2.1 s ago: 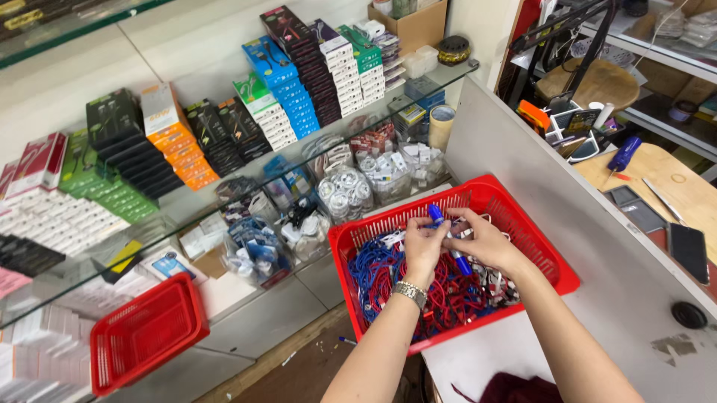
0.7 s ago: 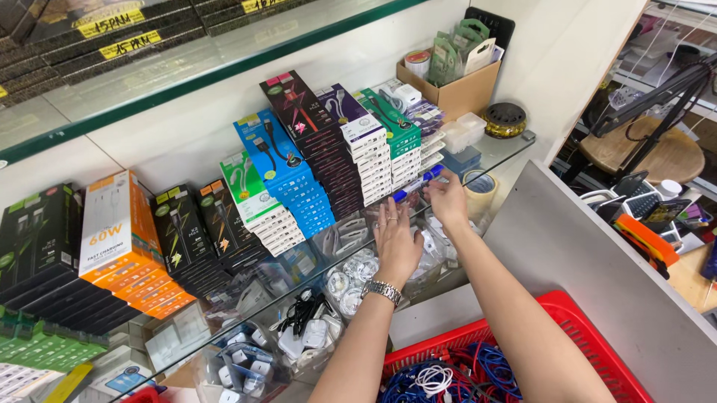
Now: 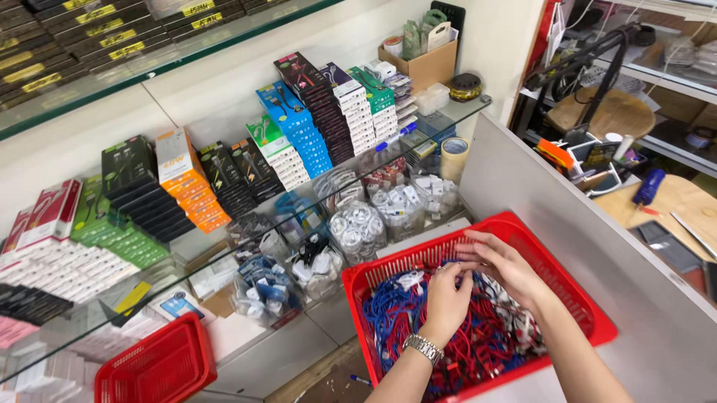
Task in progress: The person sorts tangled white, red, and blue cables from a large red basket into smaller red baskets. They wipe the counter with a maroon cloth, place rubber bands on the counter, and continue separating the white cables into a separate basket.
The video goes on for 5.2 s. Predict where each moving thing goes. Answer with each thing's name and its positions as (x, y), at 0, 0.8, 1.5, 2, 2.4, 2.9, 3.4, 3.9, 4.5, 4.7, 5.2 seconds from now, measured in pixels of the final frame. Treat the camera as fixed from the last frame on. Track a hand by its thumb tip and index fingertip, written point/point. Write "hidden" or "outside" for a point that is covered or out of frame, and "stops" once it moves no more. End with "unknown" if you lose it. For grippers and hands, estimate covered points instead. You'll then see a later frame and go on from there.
left hand: (469, 271)/(472, 265) outside outside outside outside (528, 381)/(513, 390) (508, 383)/(510, 373) outside/(473, 377) outside outside outside
right hand: (478, 244)/(464, 234) outside outside outside outside outside outside outside outside outside outside

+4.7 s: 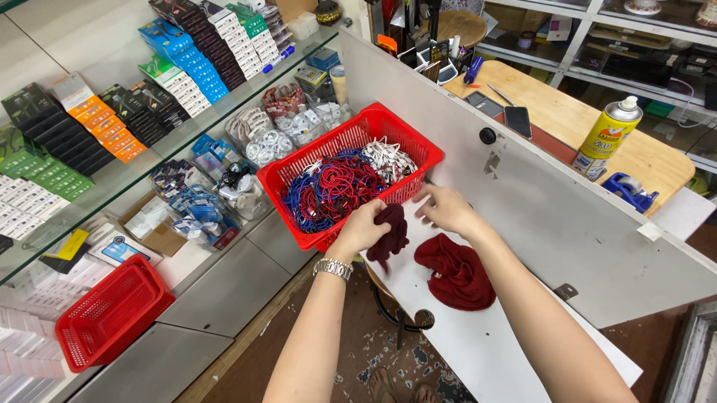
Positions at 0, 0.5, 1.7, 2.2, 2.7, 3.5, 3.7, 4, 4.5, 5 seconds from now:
dark maroon cloth: (389, 233) (399, 236) (416, 232) (321, 122) (335, 137) hidden hidden hidden hidden hidden
dark red cloth: (455, 274) (455, 274) (455, 274) (455, 274) (455, 274) (455, 274) (448, 269) (469, 265) (388, 251) (429, 278)
left hand: (391, 225)/(386, 214) (370, 219)/(368, 207) (403, 224)/(402, 221) (299, 133)/(299, 126) (321, 151)/(315, 142) (406, 183)/(408, 180) (411, 215)/(407, 206) (390, 241)/(388, 236) (361, 238)/(362, 237) (411, 259)/(408, 248)
right hand: (425, 210)/(416, 201) (436, 229)/(443, 212) (434, 230)/(431, 219) (347, 105)/(343, 96) (352, 116)/(352, 105) (424, 191)/(429, 181) (435, 266)/(438, 233) (483, 263)/(477, 242) (399, 250)/(396, 231) (448, 245)/(447, 237)

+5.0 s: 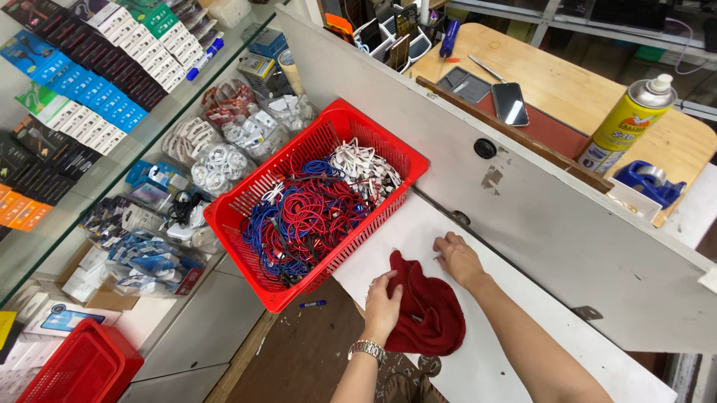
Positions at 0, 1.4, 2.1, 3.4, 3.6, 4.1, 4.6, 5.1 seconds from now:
dark red cloth: (426, 311) (423, 321) (398, 266) (595, 353) (589, 336) (524, 273) stops
left hand: (402, 286)/(396, 271) (319, 294)/(319, 291) (364, 282)/(362, 278) (487, 298)/(478, 288) (488, 297)/(479, 288) (410, 266)/(411, 259) (211, 282)/(213, 277) (102, 336)/(101, 333)
right hand: (441, 259)/(439, 249) (350, 281)/(346, 263) (398, 293)/(392, 269) (603, 384)/(623, 366) (593, 340)/(604, 332) (421, 255)/(416, 240) (220, 277)/(213, 267) (102, 324)/(100, 320)

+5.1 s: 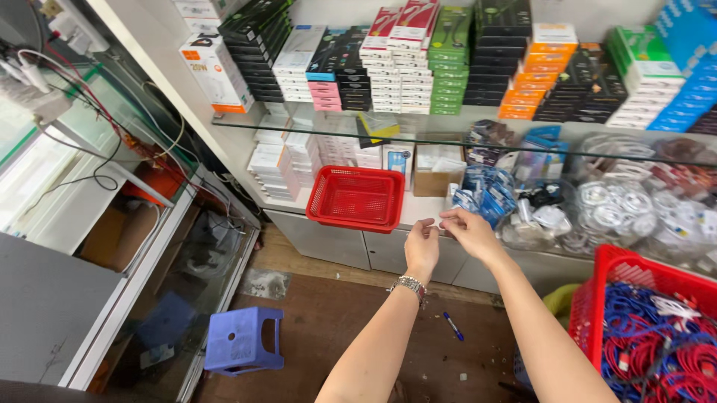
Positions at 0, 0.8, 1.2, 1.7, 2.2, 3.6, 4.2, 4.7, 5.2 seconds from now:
medium red basket: (355, 199) (368, 195) (370, 197) (392, 214) (446, 253) outside outside outside outside
small red basket: (358, 199) (371, 195) (373, 196) (389, 206) (446, 235) outside outside outside outside
left hand: (435, 227)/(431, 221) (361, 216)/(345, 228) (346, 211)/(342, 217) (354, 220)/(348, 225) (392, 222)/(378, 223) outside outside outside outside
right hand: (447, 223)/(443, 216) (406, 188)/(410, 190) (406, 193)/(405, 194) (419, 194)/(435, 159) (481, 231)/(482, 219) outside outside outside outside

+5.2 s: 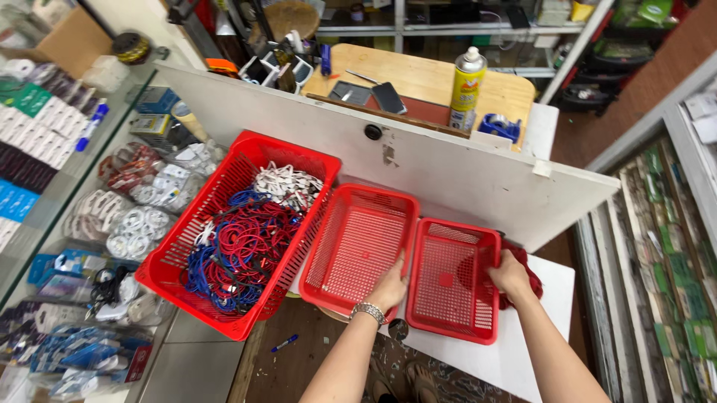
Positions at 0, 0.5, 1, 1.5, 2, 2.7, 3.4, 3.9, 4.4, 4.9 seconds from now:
large red basket of cables: (242, 235) (242, 235) (242, 235) (242, 235) (242, 235) (242, 235) (242, 235) (271, 244) stops
small red basket: (454, 280) (446, 266) (447, 257) stops
left hand: (409, 276)/(402, 250) (363, 231)/(360, 221) (240, 200)/(243, 196) (260, 194)/(260, 189) (263, 196)/(260, 189) (274, 193)/(279, 185) (236, 172)/(230, 149) (218, 194)/(223, 189) (232, 192)/(240, 191) (230, 200)/(230, 204)
right hand: (490, 268)/(497, 256) (448, 223)/(466, 218) (304, 211)/(309, 201) (272, 228)/(272, 213) (292, 205)/(306, 192) (298, 198)/(311, 189) (313, 195)/(328, 179) (329, 221)/(347, 221) (321, 231)/(343, 234) (341, 217)/(356, 213)

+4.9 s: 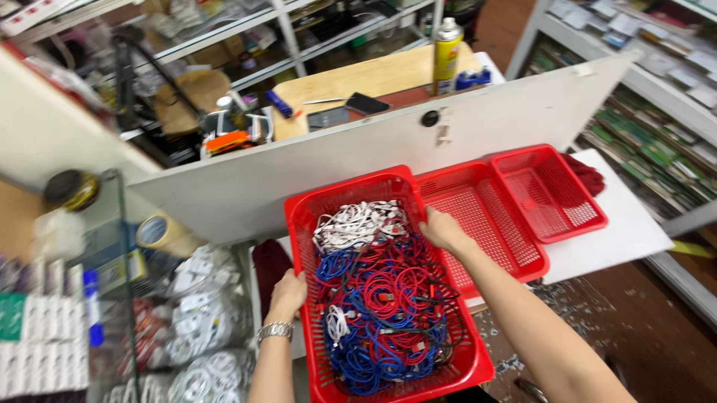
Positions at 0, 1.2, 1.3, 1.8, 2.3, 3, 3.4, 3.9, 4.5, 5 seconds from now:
medium red basket: (479, 227) (494, 231) (492, 230) (480, 236) (489, 233) (497, 235) stops
small red basket: (547, 193) (586, 212) (589, 214) (572, 216) (571, 213) (588, 214) stops
left hand: (301, 274)/(297, 279) (519, 294)/(541, 279) (518, 292)/(538, 277) (509, 296)/(526, 281) (537, 293)/(534, 283) (448, 205)/(447, 199) (450, 192)/(448, 188) (459, 183)/(454, 180) (511, 168)/(503, 164) (598, 118)/(590, 122)
right hand: (421, 223)/(427, 212) (564, 256)/(560, 241) (566, 261)/(560, 250) (546, 253)/(544, 236) (531, 234)/(523, 221) (463, 208)/(453, 200) (465, 195)/(454, 189) (477, 181)/(461, 176) (532, 161)/(509, 160) (621, 103)/(593, 110)

